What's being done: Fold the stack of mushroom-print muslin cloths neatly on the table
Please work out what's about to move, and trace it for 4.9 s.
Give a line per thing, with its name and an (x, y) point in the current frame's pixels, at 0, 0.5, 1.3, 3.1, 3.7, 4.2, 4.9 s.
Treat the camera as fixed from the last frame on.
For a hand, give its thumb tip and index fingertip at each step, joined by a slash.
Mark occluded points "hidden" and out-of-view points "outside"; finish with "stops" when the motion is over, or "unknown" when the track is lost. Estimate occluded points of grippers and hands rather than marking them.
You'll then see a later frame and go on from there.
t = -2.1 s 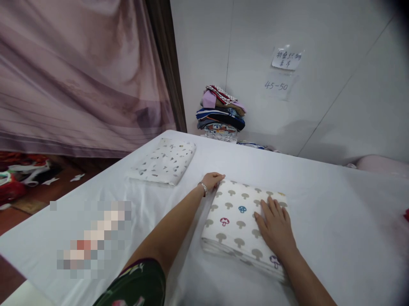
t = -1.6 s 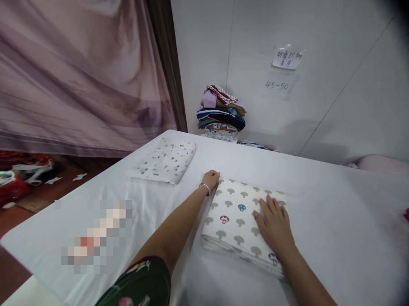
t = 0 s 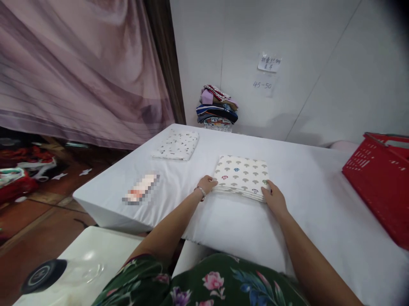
folded mushroom-print muslin cloth: (242, 176) (242, 176) (241, 175) (229, 185) (240, 183) (241, 184) (243, 184)
left hand: (218, 183)/(213, 182) (215, 187)/(213, 181) (214, 187)/(216, 185) (203, 172)/(199, 171) (218, 160)/(211, 152) (216, 165)/(216, 169) (219, 184)/(219, 180)
right hand: (263, 188)/(267, 180) (269, 191)/(267, 184) (263, 200)/(261, 190) (264, 187)/(260, 183) (264, 190)/(263, 191) (262, 193)/(263, 185) (222, 190)/(221, 180)

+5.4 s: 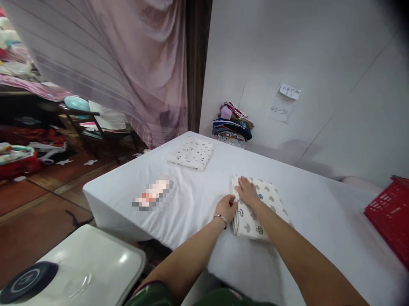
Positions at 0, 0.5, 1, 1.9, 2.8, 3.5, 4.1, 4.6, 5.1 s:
left hand: (236, 204)/(236, 199) (237, 202)/(236, 199) (237, 203)/(236, 200) (231, 196)/(231, 201) (237, 200)/(234, 203) stops
right hand: (238, 186)/(239, 179) (237, 188)/(237, 181) (238, 190)/(237, 184) (239, 190)/(237, 184) (246, 189)/(242, 188) (238, 197)/(240, 201) stops

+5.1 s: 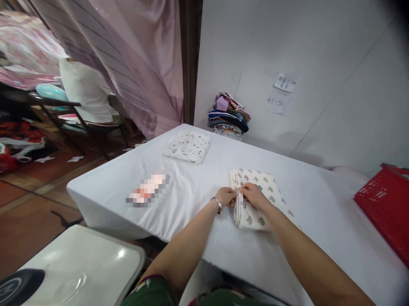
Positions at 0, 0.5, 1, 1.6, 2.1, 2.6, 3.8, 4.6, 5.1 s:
left hand: (238, 194)/(237, 197) (236, 194)/(237, 197) (235, 196)/(237, 195) (235, 197)/(237, 200) (239, 200)/(236, 201) (238, 201)/(237, 202) (239, 202)/(236, 205) (239, 200)/(238, 203) (239, 196)/(235, 198)
right hand: (240, 189)/(242, 193) (236, 189)/(241, 194) (239, 190)/(241, 193) (238, 190)/(240, 193) (241, 183)/(240, 186) (237, 171)/(234, 169) (233, 176)/(232, 171) (235, 190)/(233, 183) (251, 230)/(244, 213)

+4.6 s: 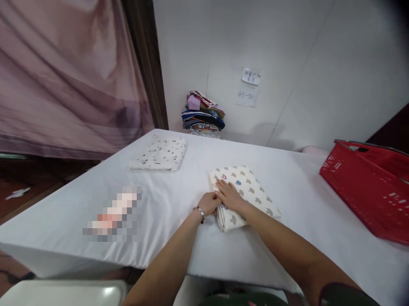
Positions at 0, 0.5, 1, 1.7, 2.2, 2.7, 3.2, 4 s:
folded mushroom-print muslin cloth: (240, 195) (243, 194) (242, 195) (246, 193) (246, 194) (248, 199) (244, 202) (278, 204)
left hand: (221, 201)/(221, 204) (221, 197)/(217, 200) (219, 195)/(211, 194) (247, 234)/(249, 212) (234, 225)/(244, 204) (233, 228)/(242, 207) (223, 226)/(235, 211) (241, 227)/(252, 211)
right hand: (215, 192)/(214, 184) (234, 230)/(227, 214) (270, 201)/(270, 194) (269, 203)/(264, 197) (273, 204)/(267, 199) (274, 214)/(267, 209) (267, 200)/(261, 200) (296, 185)/(274, 189)

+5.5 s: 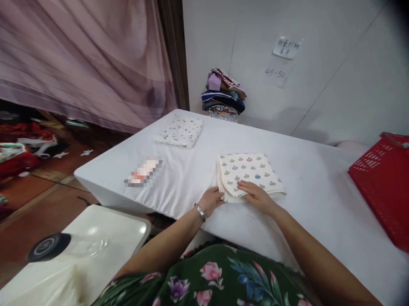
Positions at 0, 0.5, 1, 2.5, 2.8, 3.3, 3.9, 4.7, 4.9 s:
left hand: (227, 194)/(227, 190) (226, 195)/(227, 190) (225, 188)/(229, 190) (225, 175)/(214, 172) (225, 172)/(216, 166) (224, 164)/(217, 163) (224, 163)/(218, 159) (225, 159)/(218, 153) (223, 162)/(216, 156)
right hand: (244, 195)/(236, 187) (240, 195)/(233, 187) (235, 198)/(229, 188) (272, 176)/(271, 176) (268, 174)/(266, 175) (270, 169)/(268, 175) (266, 168)/(270, 164) (261, 163)/(263, 159) (265, 170)/(270, 165)

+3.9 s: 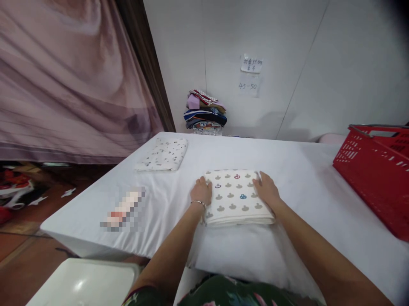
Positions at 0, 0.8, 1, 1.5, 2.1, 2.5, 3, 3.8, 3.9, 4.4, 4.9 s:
folded mushroom-print muslin cloth: (236, 196) (235, 195) (235, 196) (237, 196) (241, 182) stops
left hand: (211, 182)/(205, 178) (212, 176)/(205, 172) (211, 180)/(203, 175) (214, 193)/(206, 190) (228, 186)/(217, 183) (227, 195)/(230, 198) (234, 211)/(232, 202) (237, 212)/(232, 201) (236, 210)/(231, 200) (237, 214)/(232, 200) (236, 213)/(232, 201)
right hand: (254, 179)/(257, 173) (249, 174)/(250, 169) (254, 181)/(258, 174) (259, 192)/(254, 196) (271, 177)/(272, 175) (254, 208)/(249, 196) (240, 216)/(235, 200) (239, 210)/(235, 203) (239, 214)/(235, 203) (240, 205)/(236, 202) (237, 216)/(235, 202)

